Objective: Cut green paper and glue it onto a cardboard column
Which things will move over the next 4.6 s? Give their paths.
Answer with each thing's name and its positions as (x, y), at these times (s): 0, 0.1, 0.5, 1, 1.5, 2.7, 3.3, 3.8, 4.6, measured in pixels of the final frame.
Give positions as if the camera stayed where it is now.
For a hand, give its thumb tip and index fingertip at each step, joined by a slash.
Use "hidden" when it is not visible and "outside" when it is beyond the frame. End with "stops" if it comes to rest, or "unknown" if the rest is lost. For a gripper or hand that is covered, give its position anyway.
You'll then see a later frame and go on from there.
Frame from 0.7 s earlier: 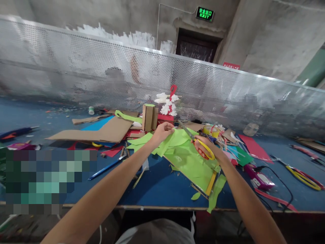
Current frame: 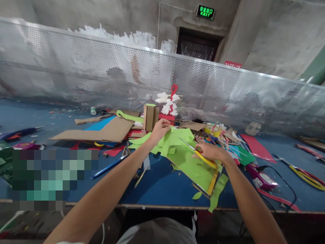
yellow and red handled scissors: (202, 155) (204, 160) (210, 158) (203, 160) (203, 164) stops
bunch of green paper strips: (167, 139) (165, 139) (157, 141) (154, 147) (160, 130) (175, 140) (174, 140) (173, 140) (174, 145)
left hand: (171, 128)/(169, 124) (170, 127)/(167, 124) (164, 135)/(160, 133) (165, 142)/(161, 140) (164, 119)/(158, 121) (177, 129)/(175, 129) (176, 130)/(175, 128) (175, 126)/(171, 131) (178, 132)/(173, 134)
right hand: (193, 158)/(197, 154) (195, 163)/(198, 156) (202, 164)/(201, 160) (198, 162)/(195, 156) (185, 145)/(185, 142) (181, 131)/(182, 129) (182, 144)/(177, 138) (179, 145)/(175, 137) (177, 136)/(176, 133)

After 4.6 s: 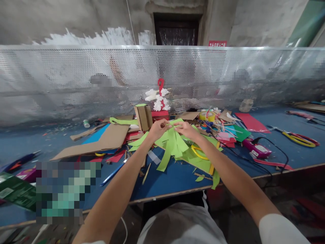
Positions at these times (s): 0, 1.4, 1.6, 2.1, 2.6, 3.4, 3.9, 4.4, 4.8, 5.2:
bunch of green paper strips: (172, 138) (174, 136) (175, 136) (175, 134) (172, 130) (174, 131) (174, 132) (175, 133) (176, 133) (173, 129)
left hand: (173, 125)/(168, 128) (170, 128)/(170, 123) (170, 127)/(167, 129) (173, 123)/(171, 117) (171, 120)/(172, 116) (168, 118)/(172, 116) (168, 118)/(171, 115) (169, 120)/(173, 120) (170, 122)/(173, 121) (167, 122)/(169, 123)
right hand: (173, 129)/(171, 126) (173, 130)/(173, 131) (171, 127)/(170, 132) (169, 132)/(170, 132) stops

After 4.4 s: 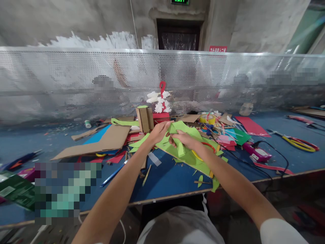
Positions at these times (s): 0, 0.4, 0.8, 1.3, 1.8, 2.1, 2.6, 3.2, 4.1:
bunch of green paper strips: (176, 135) (177, 135) (174, 131) (167, 130) (169, 129) stops
left hand: (171, 122)/(174, 122) (171, 124)/(174, 123) (168, 124)/(170, 125) (159, 123)/(158, 124) (164, 126)/(165, 125) (164, 125)/(165, 123) (163, 124)/(166, 121) (167, 128)/(169, 126) (168, 129)/(170, 124)
right hand: (169, 137)/(171, 137) (169, 135)/(169, 135) (170, 135)/(168, 135) (177, 131)/(173, 127) (180, 127)/(177, 124) (180, 126)/(176, 123) (179, 126)/(176, 124) (179, 126)/(175, 123) (175, 130)/(173, 124)

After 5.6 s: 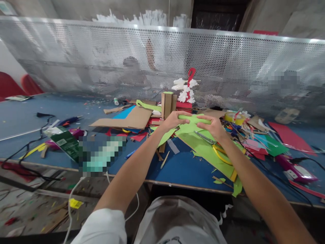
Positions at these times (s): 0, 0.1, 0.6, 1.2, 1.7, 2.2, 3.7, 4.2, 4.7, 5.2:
bunch of green paper strips: (191, 123) (191, 123) (194, 125) (192, 125) (191, 131) (192, 131) (192, 127) (193, 128) (192, 127) (191, 124)
left hand: (190, 122)/(192, 116) (190, 123)/(191, 117) (192, 130)/(191, 125) (185, 130)/(186, 126) (186, 134)/(187, 131) (186, 134)/(187, 132) (189, 126)/(188, 127) (190, 127)/(190, 127) (186, 126)/(186, 128) (182, 123)/(182, 125)
right hand: (196, 124)/(196, 117) (196, 125)/(196, 118) (194, 128)/(191, 123) (193, 129)/(191, 125) (194, 135)/(193, 132) (192, 137)/(195, 133) (198, 129)/(197, 130) (199, 130)/(196, 129) (201, 130)/(198, 131) (203, 123)/(198, 123)

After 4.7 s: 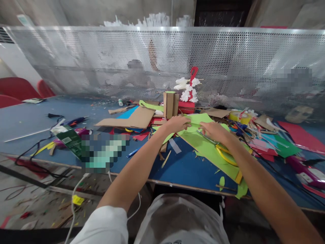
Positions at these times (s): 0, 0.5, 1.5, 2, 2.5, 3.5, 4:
right hand: (204, 129)/(201, 131) (205, 122)/(201, 122) (201, 120)/(200, 117) (201, 122)/(196, 120) (203, 125)/(194, 123) (197, 126)/(194, 128) (196, 127)/(195, 129)

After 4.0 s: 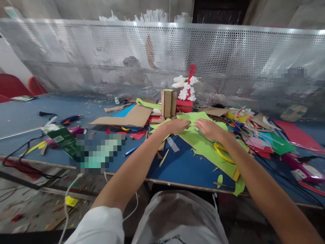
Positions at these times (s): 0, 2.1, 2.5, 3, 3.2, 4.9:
brown cardboard column: (169, 103) hidden (203, 106) (216, 101) (207, 106) (194, 104)
long green paper offcut with a hole: (149, 105) (149, 105) (169, 101) (178, 96) (165, 107) (154, 108)
right hand: (194, 125)/(193, 127) (198, 126)/(196, 122) (205, 110)/(209, 111) (219, 104)/(221, 108) (213, 108)/(216, 110) (237, 126)/(235, 124)

